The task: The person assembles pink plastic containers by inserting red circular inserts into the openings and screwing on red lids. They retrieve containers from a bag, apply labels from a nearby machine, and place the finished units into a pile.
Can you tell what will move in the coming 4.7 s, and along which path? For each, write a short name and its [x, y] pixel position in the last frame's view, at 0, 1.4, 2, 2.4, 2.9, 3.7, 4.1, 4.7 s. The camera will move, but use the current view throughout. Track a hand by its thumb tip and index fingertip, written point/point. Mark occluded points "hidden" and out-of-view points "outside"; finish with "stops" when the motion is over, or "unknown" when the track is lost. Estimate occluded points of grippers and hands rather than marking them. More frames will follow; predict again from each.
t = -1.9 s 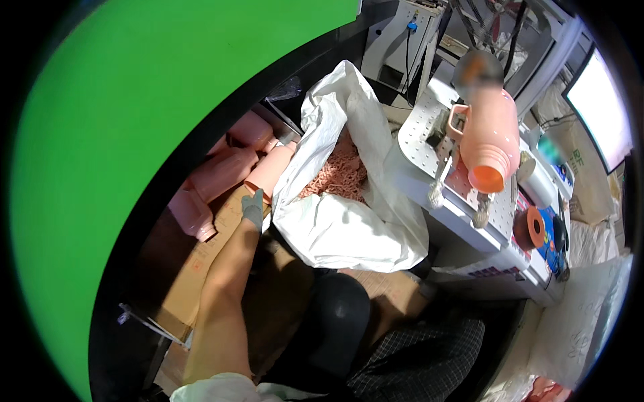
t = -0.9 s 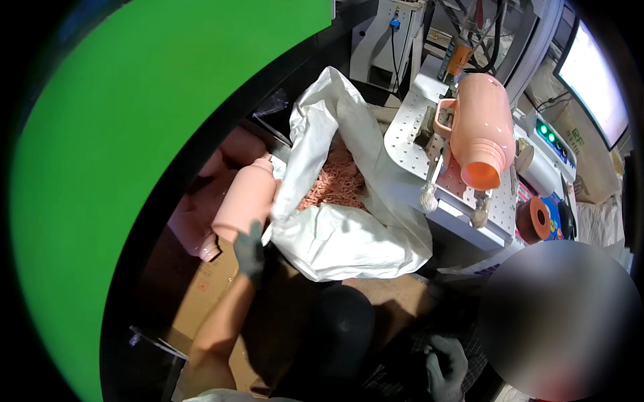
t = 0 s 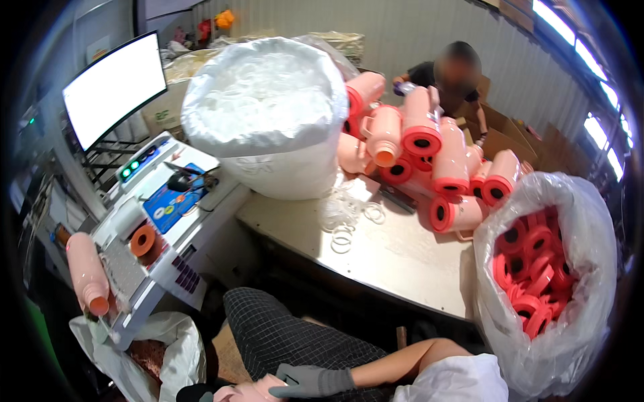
pink plastic container with handle: [250, 392] outside [274, 400] [276, 393] [265, 374] [272, 396] [249, 379] [249, 381]
small red barcode label: hidden hidden hidden hidden hidden hidden [155, 353] [228, 387]
left hand: outside/[223, 401] outside [192, 290]/[181, 288] [188, 285]/[165, 277] [191, 290]/[178, 281] [191, 285]/[185, 282] [170, 342]/[163, 340] [227, 397]/[220, 400]
right hand: [269, 387]/[278, 381] outside/[178, 384] [335, 395]/[285, 375] [330, 395]/[291, 364] [332, 374]/[309, 336] [335, 396]/[302, 361] [321, 392]/[299, 349] [316, 395]/[289, 353]

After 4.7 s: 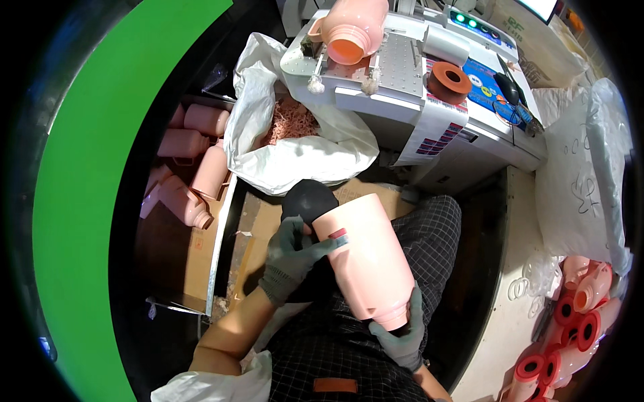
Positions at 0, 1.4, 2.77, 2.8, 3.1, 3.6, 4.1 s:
pink plastic container with handle: [366, 260] [353, 16] [344, 19] stops
pink plastic container with handle: [354, 25] [291, 273] [333, 268] [328, 267] [345, 238] [372, 251] [387, 260]
red round screw-on lid: hidden hidden hidden hidden hidden [464, 261] [446, 266]
small red barcode label: [339, 237] hidden hidden hidden [349, 276] [382, 268] [369, 244]
left hand: [325, 241]/[315, 234] [315, 280]/[314, 269] [317, 213]/[326, 177] [315, 216]/[324, 177] [289, 178]/[304, 169] [305, 222]/[317, 216] [310, 238]/[313, 213]
right hand: [372, 326]/[415, 284] [361, 71]/[366, 21] outside outside outside [438, 284]/[479, 259] [408, 303]/[445, 269]

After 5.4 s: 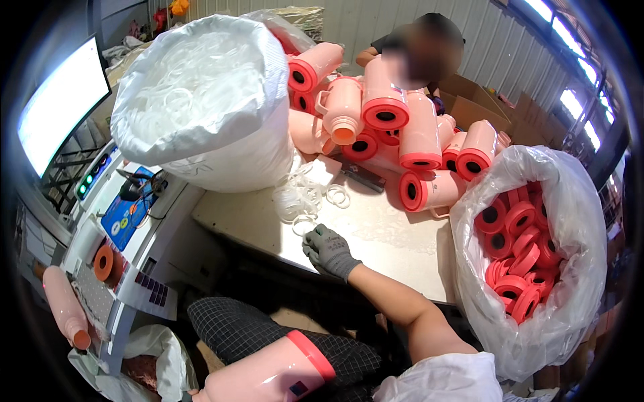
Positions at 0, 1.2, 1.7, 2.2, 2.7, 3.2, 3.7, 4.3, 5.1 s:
pink plastic container with handle: [264, 376] [233, 377] [212, 388] [217, 383] [310, 314] hidden hidden hidden hidden
pink plastic container with handle: outside outside outside outside outside outside outside outside [223, 388]
red round screw-on lid: [311, 355] [283, 340] [277, 354] [272, 338] hidden hidden hidden hidden hidden
small red barcode label: [299, 388] [292, 375] [272, 369] [267, 354] hidden hidden hidden hidden hidden
left hand: outside/[189, 394] outside/[202, 398] [223, 394]/[217, 383] [234, 393]/[198, 384] outside [220, 398]/[195, 390] outside outside [249, 390]/[211, 374]
right hand: [305, 249]/[308, 243] [291, 280]/[270, 279] [296, 348]/[266, 317] [299, 326]/[274, 285] [361, 254]/[340, 254] [426, 165]/[415, 162] [238, 302]/[237, 294] [212, 358]/[203, 357] [238, 390]/[226, 382]

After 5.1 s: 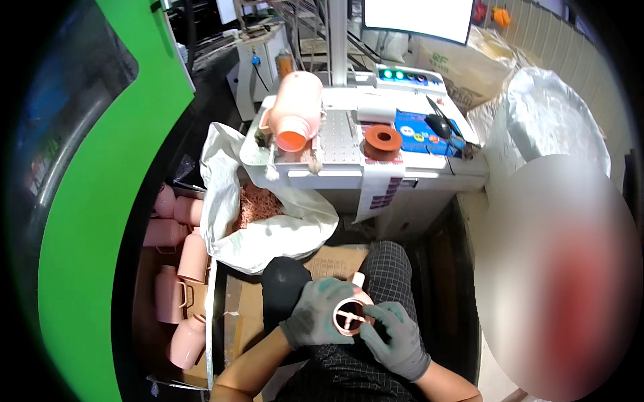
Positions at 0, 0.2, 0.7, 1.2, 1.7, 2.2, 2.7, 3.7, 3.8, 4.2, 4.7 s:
pink plastic container with handle: [297, 109] [297, 109] [297, 109] [297, 109] [297, 109] [297, 109] [297, 109] [297, 109] [297, 109] [297, 109] [286, 142]
pink plastic container with handle: [350, 309] [337, 310] [327, 323] [338, 310] [381, 300] [372, 302] [352, 298] [352, 311] [352, 311] [378, 325] [390, 133]
pink plastic sprue: [350, 318] [370, 325] hidden hidden hidden hidden hidden hidden hidden hidden hidden
left hand: [356, 329]/[359, 292] [379, 332]/[378, 304] [396, 343]/[400, 322] [363, 325]/[346, 294] [385, 354]/[387, 335] [377, 320]/[364, 269] [355, 325]/[347, 310] [341, 314]/[342, 297] [350, 315]/[353, 295] [384, 326]/[385, 286] [294, 187]/[291, 168]
right hand: [365, 325]/[369, 312] [379, 336]/[391, 320] [386, 355]/[393, 343] [333, 275]/[345, 233] [447, 316]/[446, 307] [486, 285]/[486, 284] [355, 335]/[361, 308] [343, 332]/[362, 324] [341, 330]/[362, 324] [431, 326]/[433, 309] [410, 210]/[440, 172]

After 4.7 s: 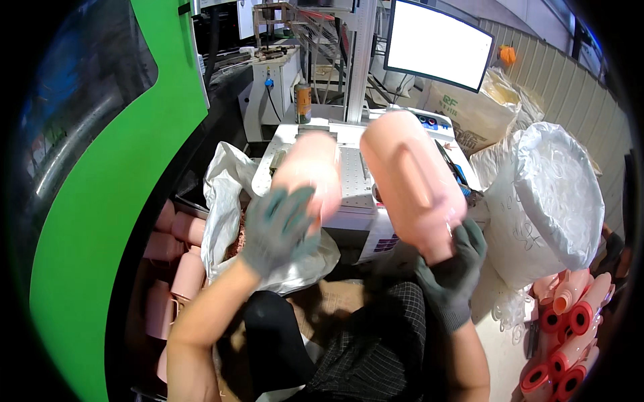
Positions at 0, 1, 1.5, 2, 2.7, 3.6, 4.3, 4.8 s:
pink plastic container with handle: [307, 179] [321, 347] [350, 365] [350, 365] [350, 365] [350, 365] [350, 365] [345, 362]
pink plastic container with handle: [413, 183] [357, 170] [447, 322] [434, 331] [420, 332] [424, 330] [409, 334] [390, 238]
small red barcode label: hidden hidden hidden hidden [380, 247] [387, 252] [400, 310] [361, 195]
left hand: [311, 227]/[313, 209] [351, 367]/[346, 341] [372, 259]/[357, 245] [384, 244]/[374, 220] [378, 253]/[374, 246] [382, 257]/[380, 248] [396, 307]/[391, 307] outside/[358, 380]
right hand: [424, 258]/[459, 227] [383, 233]/[402, 205] [464, 371]/[480, 354] [427, 384]/[463, 357] [407, 389]/[447, 366] [404, 387]/[446, 365] [391, 394]/[415, 378] [392, 317]/[420, 283]

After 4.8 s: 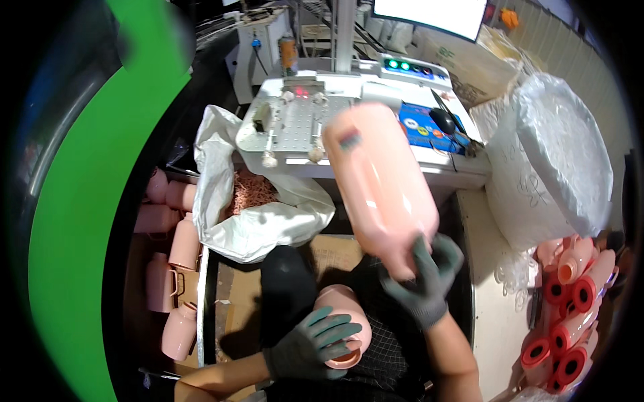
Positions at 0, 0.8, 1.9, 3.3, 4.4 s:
pink plastic container with handle: [341, 324] [338, 320] [325, 320] [347, 298] hidden
pink plastic container with handle: [382, 186] [303, 87] [284, 92] stops
small red barcode label: hidden hidden [337, 362] [371, 302] hidden
left hand: [344, 368]/[354, 344] [340, 350]/[352, 337] [306, 284]/[301, 248] [281, 288]/[291, 281] [410, 342]/[427, 293]
right hand: [389, 274]/[417, 236] [289, 126]/[277, 105] outside [408, 323]/[428, 281] [578, 278]/[586, 271]

